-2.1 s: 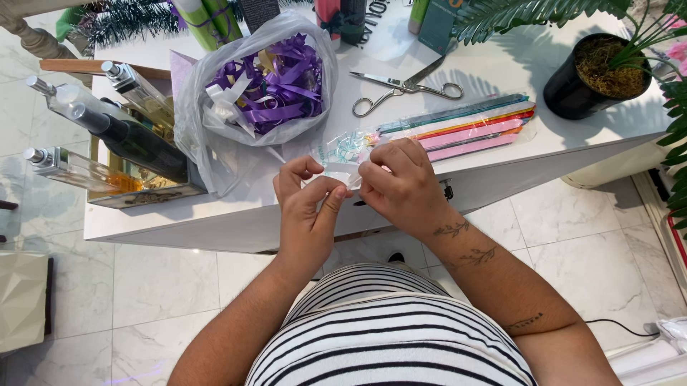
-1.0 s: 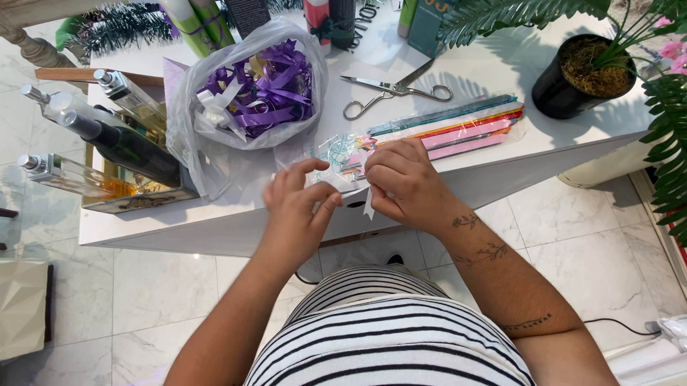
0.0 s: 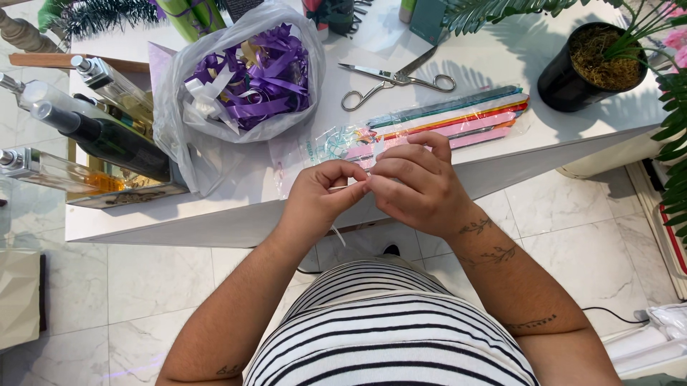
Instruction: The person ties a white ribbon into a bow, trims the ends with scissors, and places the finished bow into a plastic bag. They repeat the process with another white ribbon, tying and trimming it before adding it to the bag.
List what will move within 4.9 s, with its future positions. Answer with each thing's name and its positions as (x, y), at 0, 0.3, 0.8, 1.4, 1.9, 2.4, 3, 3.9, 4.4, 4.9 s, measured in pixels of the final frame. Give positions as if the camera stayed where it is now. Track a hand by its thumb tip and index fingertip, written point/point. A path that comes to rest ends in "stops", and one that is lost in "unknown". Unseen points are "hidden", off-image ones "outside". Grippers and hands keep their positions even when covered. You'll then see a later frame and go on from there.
white ribbon bow: (368, 182) (376, 191) (374, 200) (377, 208) (382, 218) (352, 209) (382, 179) (415, 126) (410, 119) (399, 124)
left hand: (369, 185)/(366, 179) (373, 183)/(371, 175) (366, 192)/(369, 185) (348, 184)/(348, 180) (341, 192)/(343, 188) (341, 184)/(334, 164) (382, 174)/(379, 169) (400, 119)/(395, 127) (391, 106)/(390, 119) (379, 108)/(379, 123)
right hand: (370, 186)/(366, 183) (377, 191)/(365, 179) (370, 198)/(360, 194) (369, 209)/(368, 209) (380, 221)/(382, 217) (354, 204)/(354, 205) (387, 162)/(378, 159) (435, 127)/(425, 126) (428, 137)/(421, 141) (421, 132)/(415, 138)

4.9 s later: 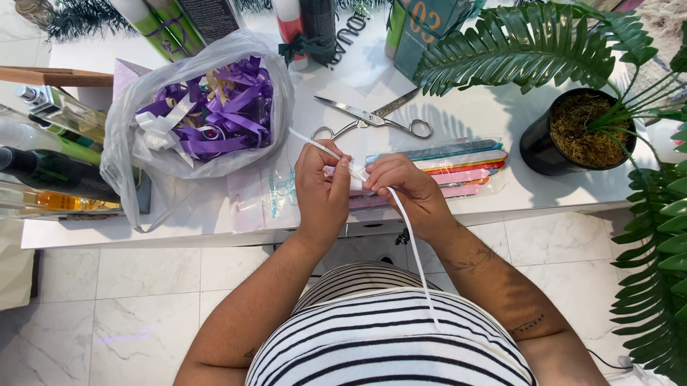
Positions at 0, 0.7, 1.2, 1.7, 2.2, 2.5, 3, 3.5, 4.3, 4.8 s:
white ribbon bow: (359, 175) (359, 185) (353, 219) (297, 230) (297, 258) (339, 239) (359, 230) (344, 227) (318, 228) (325, 216)
left hand: (340, 155)/(340, 169) (350, 174)/(358, 149) (350, 225)/(341, 210) (291, 216)/(283, 219) (284, 229)/(285, 233) (300, 244)/(301, 247) (234, 317)/(256, 326) (331, 231)/(327, 231) (314, 229)/(319, 225) (314, 232)/(323, 228)
right hand: (378, 188)/(373, 192) (388, 160)/(382, 163) (377, 193)/(374, 191) (469, 242)/(453, 220) (306, 268)/(304, 255) (342, 244)/(346, 234) (371, 233)/(374, 225) (354, 230)/(356, 223) (330, 227)/(336, 227) (329, 229)/(330, 232)

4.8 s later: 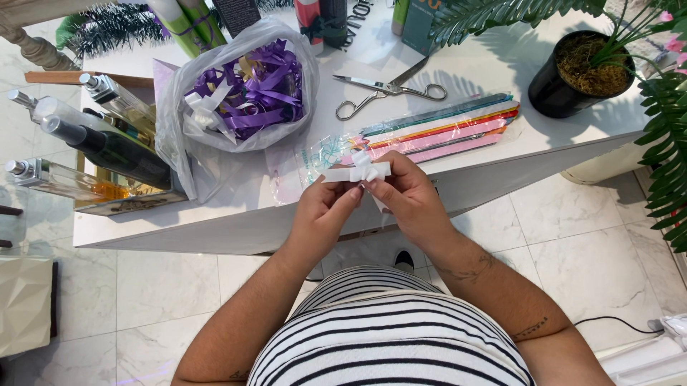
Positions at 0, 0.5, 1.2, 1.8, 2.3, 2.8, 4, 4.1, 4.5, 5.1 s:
white ribbon bow: (364, 169) (357, 176) (359, 185) (357, 161) (345, 170) (343, 180) (276, 148) (282, 151) (290, 175) (309, 203)
metal scissors: (390, 89) (390, 89) (390, 89) (390, 89) (390, 89) (390, 89) (416, 117) (408, 173) (393, 213) (339, 207)
left hand: (354, 188)/(361, 185) (357, 178)/(359, 172) (349, 200)/(347, 157) (355, 170)/(351, 147) (343, 176)/(344, 163) (339, 185)/(346, 176) (277, 146)/(271, 146) (279, 146)/(282, 143) (287, 166)/(288, 166) (301, 196)/(305, 197)
right hand: (371, 178)/(371, 182) (363, 183)/(363, 181) (375, 189)/(372, 188) (368, 186)/(359, 169) (373, 165)/(359, 166) (374, 156)/(374, 161) (416, 114)/(415, 115) (406, 168)/(399, 160) (391, 221)/(385, 205) (330, 196)/(333, 195)

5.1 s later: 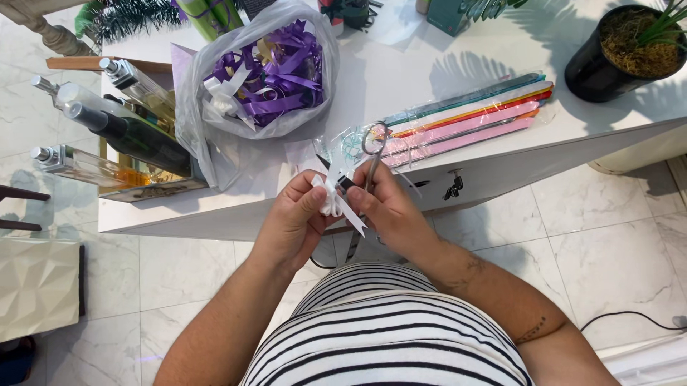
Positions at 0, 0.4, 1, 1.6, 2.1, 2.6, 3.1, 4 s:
white ribbon bow: (332, 194) (343, 212) (337, 213) (341, 212) (338, 224) (345, 219) (339, 206) (318, 205)
metal scissors: (363, 199) (364, 202) (365, 213) (364, 213) (366, 222) (372, 214) stops
left hand: (324, 187)/(326, 188) (354, 224)/(347, 200) (334, 213)/(334, 204) (341, 212)/(338, 204) (338, 223)/(336, 220) (340, 244)/(350, 199) (344, 205)/(343, 201) (315, 201)/(317, 198)
right hand: (353, 187)/(355, 187) (347, 196)/(353, 200) (350, 195)/(353, 209) (347, 203)/(349, 207) (351, 213)/(356, 225) (357, 200)/(357, 209) (350, 192)/(351, 209) (363, 183)/(362, 208)

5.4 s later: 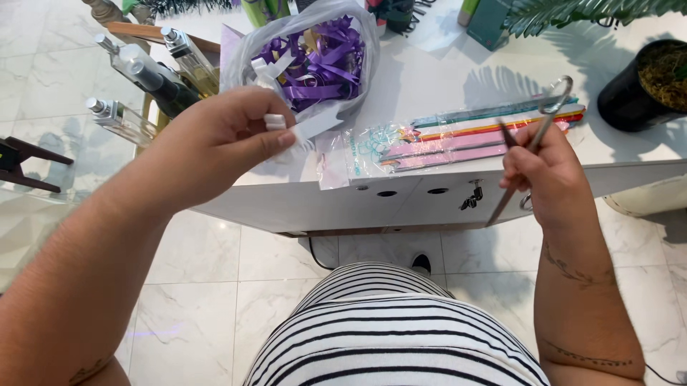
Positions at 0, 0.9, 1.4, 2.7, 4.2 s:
white ribbon bow: (290, 133) (342, 92) (364, 111) (310, 132) (323, 111)
metal scissors: (526, 159) (440, 86) (456, 82) (456, 82) (436, 170)
left hand: (291, 135)/(286, 142) (348, 82)/(339, 103) (373, 102)/(365, 114) (318, 125)/(304, 138) (328, 109)/(328, 109)
right hand: (518, 151)/(521, 145) (435, 103)/(422, 84) (385, 132)/(385, 120) (418, 169)/(421, 174) (416, 169)/(418, 174)

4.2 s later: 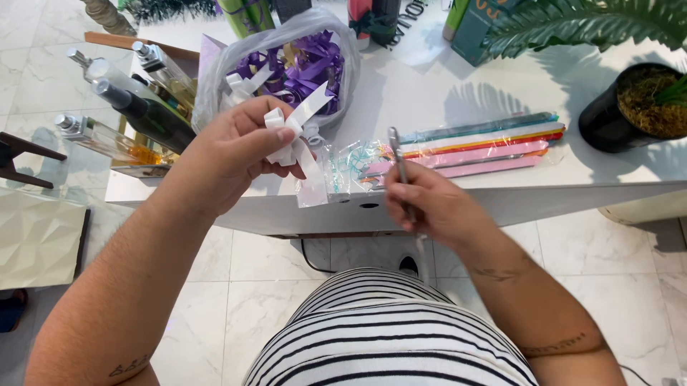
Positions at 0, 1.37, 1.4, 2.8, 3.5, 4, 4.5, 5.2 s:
white ribbon bow: (291, 134) (304, 188) (304, 188) (326, 220) (343, 226) (347, 225) stops
metal scissors: (408, 193) (406, 172) (403, 170) (388, 220) (379, 217) (377, 221) (379, 221) (366, 232)
left hand: (295, 133)/(296, 132) (302, 177)/(307, 181) (302, 177)/(308, 180) (316, 217)/(319, 215) (334, 220)/(331, 218) (338, 223)/(334, 220) (355, 232)/(347, 220) (350, 226)/(345, 220)
right hand: (392, 188)/(394, 193) (363, 175)/(391, 151) (362, 176)/(392, 147) (365, 228)/(371, 213) (357, 231)/(364, 207) (358, 224)/(359, 209) (358, 228)/(360, 212) (363, 234)/(351, 228)

